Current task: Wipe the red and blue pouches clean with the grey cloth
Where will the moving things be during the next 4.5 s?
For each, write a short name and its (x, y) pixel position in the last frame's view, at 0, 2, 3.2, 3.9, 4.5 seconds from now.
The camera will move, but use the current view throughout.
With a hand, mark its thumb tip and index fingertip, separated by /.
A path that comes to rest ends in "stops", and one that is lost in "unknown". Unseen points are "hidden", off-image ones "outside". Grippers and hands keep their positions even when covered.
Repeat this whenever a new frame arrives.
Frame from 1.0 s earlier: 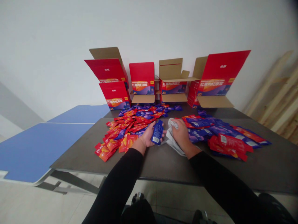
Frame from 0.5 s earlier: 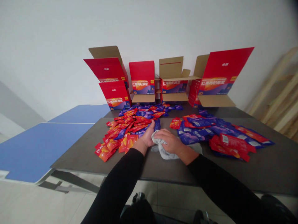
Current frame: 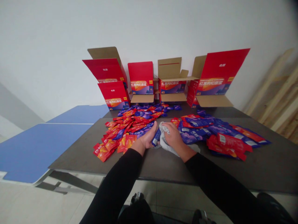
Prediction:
blue pouch: (157, 136) (186, 130) stops
red pouch: (131, 141) (131, 141) (139, 127) (159, 127) (156, 127)
left hand: (157, 122)/(164, 134) (179, 118)/(179, 120) (145, 125)/(139, 121) (158, 123)/(158, 126) (152, 123)/(160, 124)

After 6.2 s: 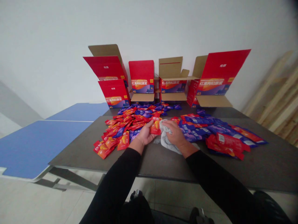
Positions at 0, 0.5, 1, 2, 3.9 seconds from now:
grey cloth: (166, 138) (165, 142) (169, 137) (164, 141) (161, 147)
red pouch: (156, 126) (158, 129) (158, 134) (152, 126) (154, 124)
left hand: (154, 121)/(160, 122) (157, 124)/(159, 124) (159, 128)/(162, 127) (152, 122)/(151, 120) (151, 119)/(160, 123)
right hand: (168, 132)/(160, 124) (165, 136)/(156, 133) (170, 130)/(164, 123) (166, 135)/(158, 128) (159, 142)/(150, 139)

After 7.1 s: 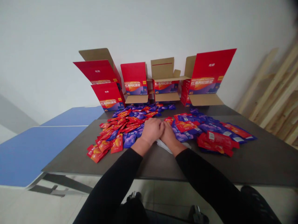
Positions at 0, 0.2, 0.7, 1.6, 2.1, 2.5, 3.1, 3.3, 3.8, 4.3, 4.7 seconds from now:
grey cloth: (159, 135) (160, 139) (160, 138) (157, 141) (155, 147) (157, 143) (163, 137) (163, 138) (154, 147) (156, 142) (162, 138)
blue pouch: (130, 139) hidden hidden (143, 127) (148, 127) (150, 133) (151, 135) (148, 131) (145, 127) (148, 138) (149, 134)
left hand: (164, 125)/(163, 128) (142, 134)/(137, 130) (131, 139)/(130, 136) (139, 123)/(146, 123) (146, 125)/(155, 126) (150, 127)/(156, 129) (149, 128)/(155, 129) (144, 124)/(154, 126) (145, 124)/(150, 126) (154, 128)/(152, 134) (148, 125)/(154, 131)

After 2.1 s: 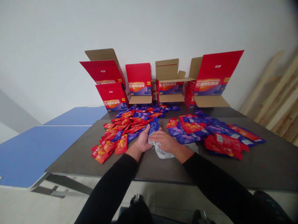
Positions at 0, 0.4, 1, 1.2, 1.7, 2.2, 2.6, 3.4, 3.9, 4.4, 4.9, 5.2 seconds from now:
grey cloth: (161, 149) (163, 144) (168, 139) (169, 139) (160, 148) (162, 143) (168, 139) (163, 144) (168, 139) (168, 139) (163, 149) (163, 148)
blue pouch: (154, 128) (156, 134) (157, 135) (154, 132) (150, 128) (154, 139) (155, 135) (152, 133) (155, 135) (150, 130) (152, 129) (155, 129)
left hand: (151, 125)/(160, 127) (155, 127)/(162, 130) (154, 128)/(160, 130) (149, 125)/(160, 126) (151, 125)/(155, 127) (159, 129)/(158, 135) (154, 126)/(160, 132) (151, 125)/(159, 127) (154, 127)/(161, 132) (151, 126)/(151, 124) (151, 125)/(157, 125) (154, 126)/(161, 128)
right hand: (156, 142)/(148, 142) (162, 136)/(153, 131) (169, 129)/(163, 123) (170, 128)/(165, 122) (159, 142)/(150, 139) (162, 135)/(155, 130) (168, 127)/(164, 123) (162, 136)/(155, 133) (168, 129)/(163, 125) (167, 128)/(164, 124) (159, 142)/(152, 142) (160, 141)/(152, 140)

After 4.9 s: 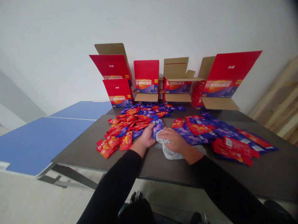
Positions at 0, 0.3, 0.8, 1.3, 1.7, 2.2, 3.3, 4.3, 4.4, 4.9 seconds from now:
grey cloth: (168, 149) (168, 148) (170, 139) (169, 142) (165, 149) (169, 139) (169, 128) (172, 147) (169, 140) (169, 139)
blue pouch: (158, 128) (161, 128) (161, 138) (158, 131) (160, 127) (160, 137) (216, 126) (207, 127) stops
left hand: (156, 123)/(163, 124) (159, 124)/(167, 127) (163, 128)/(168, 132) (156, 123)/(163, 129) (158, 125)/(162, 132) (161, 125)/(165, 134) (217, 136)/(213, 127) (178, 124)/(176, 126) (161, 125)/(160, 128) (152, 134)/(147, 129)
right hand: (164, 141)/(158, 140) (165, 140)/(158, 139) (171, 132)/(165, 126) (169, 134)/(162, 129) (161, 142)/(154, 141) (170, 131)/(164, 126) (165, 131)/(164, 125) (166, 130)/(163, 126) (168, 132)/(164, 127) (171, 132)/(164, 126)

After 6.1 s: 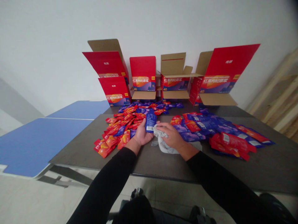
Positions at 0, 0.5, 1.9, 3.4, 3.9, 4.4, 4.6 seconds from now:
grey cloth: (164, 142) (164, 144) (159, 146) (167, 136) (164, 146) (166, 137) (169, 136)
blue pouch: (151, 121) (159, 123) (155, 123) (150, 125) (155, 125) (156, 135) (157, 134)
left hand: (147, 118)/(158, 121) (155, 122)/(164, 125) (154, 122)/(158, 130) (152, 124)/(153, 121) (153, 121)/(161, 124) (157, 125)/(163, 129) (158, 126)/(163, 130)
right hand: (162, 135)/(154, 129) (162, 136)/(153, 133) (157, 140)/(147, 137) (167, 126)/(165, 121) (161, 138)/(152, 137) (167, 130)/(160, 125) (169, 127)/(164, 122)

